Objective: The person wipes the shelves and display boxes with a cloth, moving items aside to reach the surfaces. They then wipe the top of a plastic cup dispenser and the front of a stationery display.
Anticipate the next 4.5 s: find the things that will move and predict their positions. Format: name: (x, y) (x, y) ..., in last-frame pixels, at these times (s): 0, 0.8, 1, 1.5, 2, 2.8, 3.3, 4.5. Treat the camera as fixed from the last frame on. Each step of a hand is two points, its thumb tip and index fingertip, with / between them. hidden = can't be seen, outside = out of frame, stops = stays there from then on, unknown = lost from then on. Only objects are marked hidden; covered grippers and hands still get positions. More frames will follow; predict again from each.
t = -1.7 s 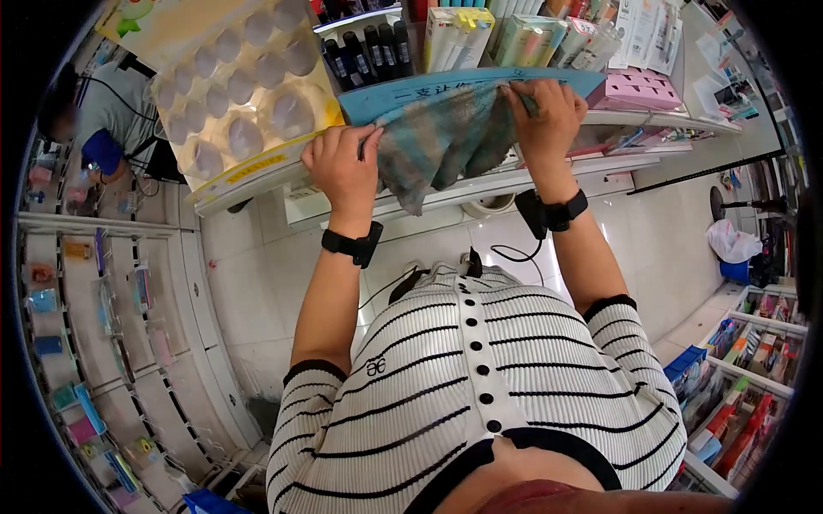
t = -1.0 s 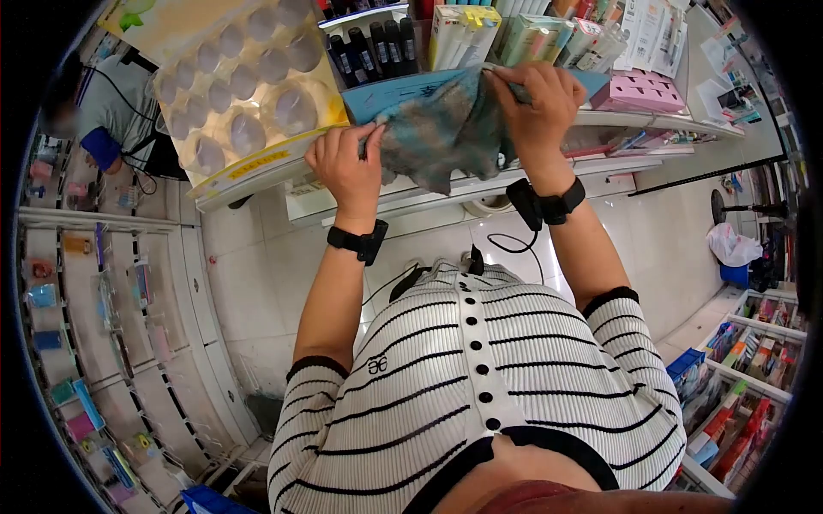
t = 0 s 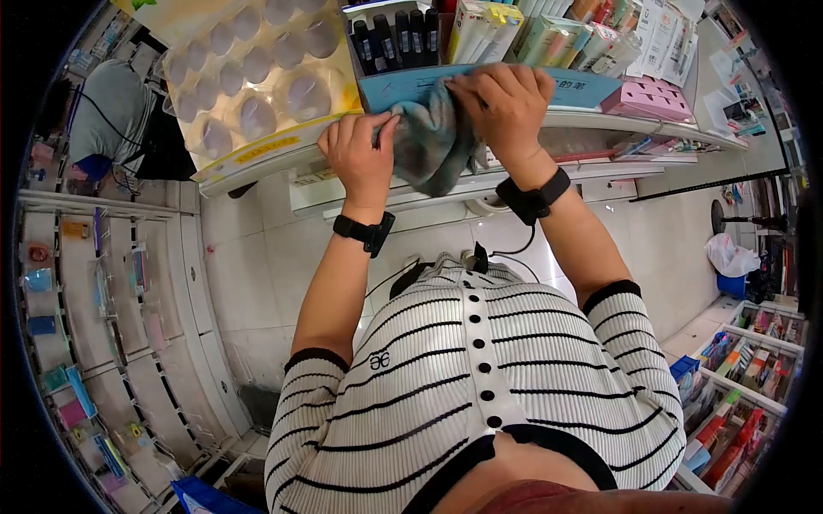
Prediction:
gray and teal checked cloth: (432, 139) (419, 160) (401, 135) (402, 136) (397, 130) (393, 136) (388, 142) (526, 117)
left hand: (395, 119)/(385, 120) (382, 137)/(382, 122) (376, 135)/(369, 107) (375, 134)/(357, 94) (376, 135)/(358, 94) (373, 138)/(355, 95) (371, 139)/(358, 95) (466, 111)/(465, 57)
right hand: (455, 81)/(470, 86) (416, 98)/(414, 99) (396, 81)/(402, 82) (390, 74)/(402, 78) (394, 75)/(401, 76) (375, 83)/(377, 82) (389, 90)/(383, 89) (585, 80)/(600, 86)

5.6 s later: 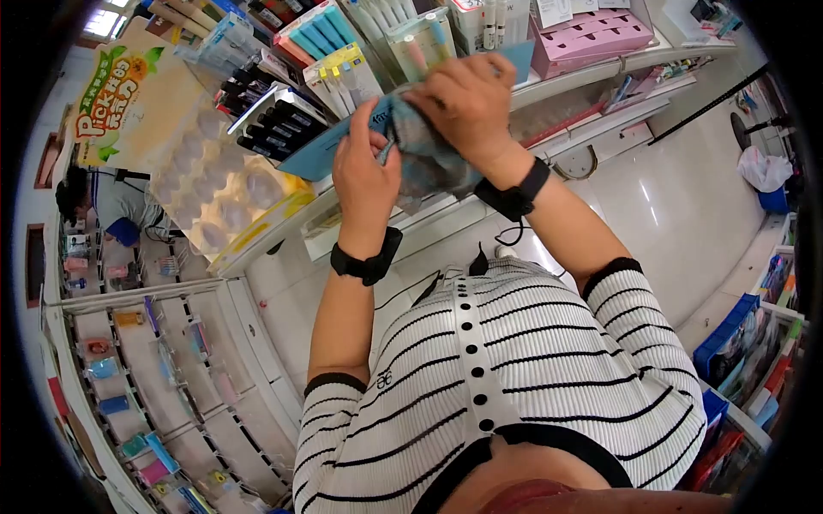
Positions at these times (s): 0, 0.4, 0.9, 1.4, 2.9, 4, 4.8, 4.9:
gray and teal checked cloth: (427, 149) (452, 133) (447, 135) (463, 135) (479, 121) (488, 136) (405, 164) (383, 177)
left hand: (398, 147)/(376, 101) (397, 147)/(374, 101) (401, 150)/(377, 102) (418, 144)/(389, 95) (423, 144)/(388, 89) (433, 178)/(441, 161) (349, 191)/(359, 169) (332, 200)/(340, 179)
right hand: (414, 90)/(430, 86) (502, 59)/(523, 60) (466, 69)/(489, 61) (479, 79)/(500, 81) (509, 55)/(529, 59) (524, 78)/(536, 75) (444, 135)/(452, 123) (424, 151)/(431, 137)

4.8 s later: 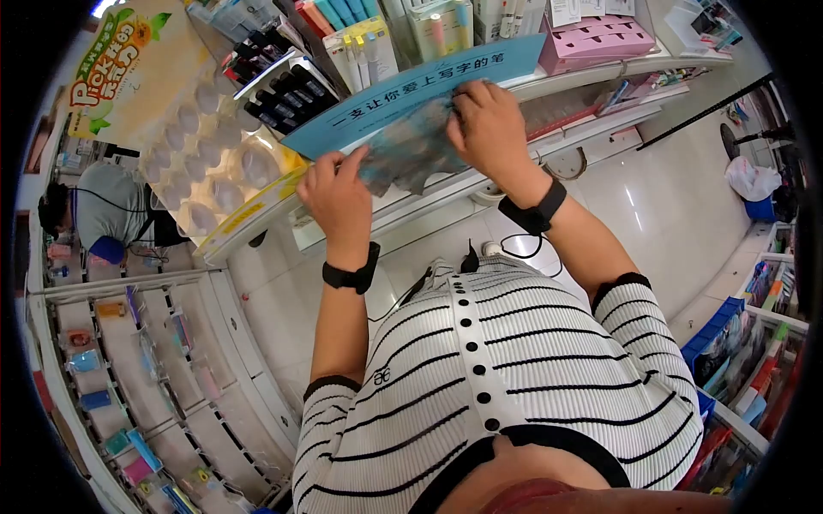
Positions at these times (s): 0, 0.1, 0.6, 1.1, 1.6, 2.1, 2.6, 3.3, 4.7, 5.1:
gray and teal checked cloth: (411, 146) (388, 159) (311, 203) (399, 144) (418, 122) (426, 129) (420, 131) (375, 143) (380, 148) (392, 152)
left hand: (351, 172)/(363, 150) (332, 181)/(343, 159) (280, 234)/(280, 216) (330, 175)/(329, 159) (358, 149)/(360, 139) (360, 151)/(358, 143) (361, 154)/(360, 144) (300, 137)/(259, 134) (318, 141)/(267, 124) (323, 151)/(281, 135)
right hand: (453, 120)/(462, 108) (433, 134)/(441, 121) (342, 191)/(327, 176) (458, 106)/(448, 95) (470, 95)/(464, 86) (474, 107)/(467, 96) (468, 107)/(462, 96) (446, 108)/(438, 95) (443, 112)/(438, 99) unknown

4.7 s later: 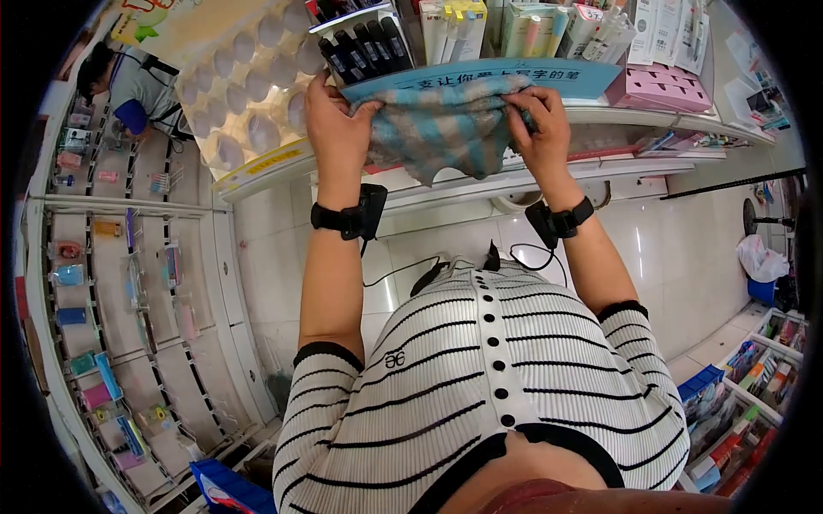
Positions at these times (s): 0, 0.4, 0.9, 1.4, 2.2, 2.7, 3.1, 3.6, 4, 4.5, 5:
gray and teal checked cloth: (440, 127) (447, 134) (465, 125) (465, 128) (479, 131) (477, 131) (475, 132) (464, 133) (466, 129) (478, 129) (530, 126)
left hand: (378, 103)/(329, 71) (377, 115)/(340, 87) (394, 91)/(314, 54) (401, 111)/(322, 73) (432, 134)/(435, 114) (435, 138)/(431, 117) (432, 139)/(431, 118) (434, 139)/(432, 118) (436, 138)/(433, 118) (439, 139)/(436, 116) (490, 137)/(495, 109)

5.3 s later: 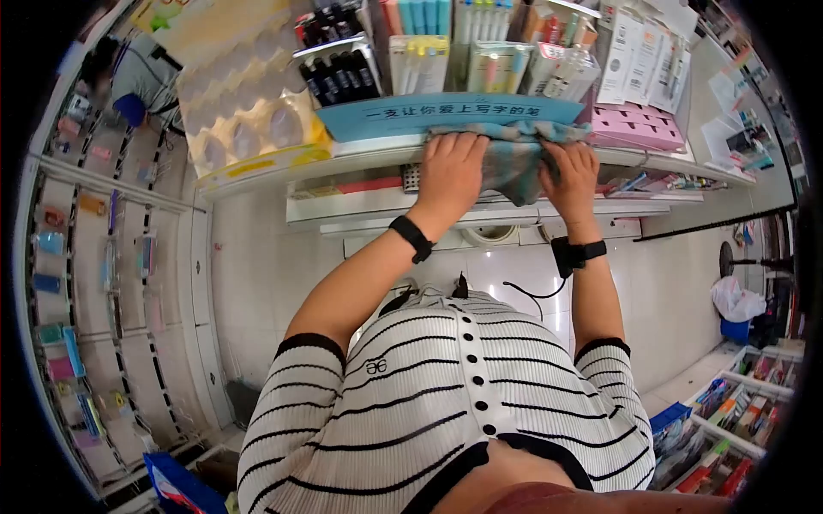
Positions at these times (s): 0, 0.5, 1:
gray and teal checked cloth: (513, 157) (507, 157) (486, 155)
left hand: (477, 167)/(484, 139) (468, 166)/(480, 144) (447, 162)/(461, 142)
right hand: (545, 165)/(546, 144) (536, 164)/(540, 141) (509, 164)/(518, 138)

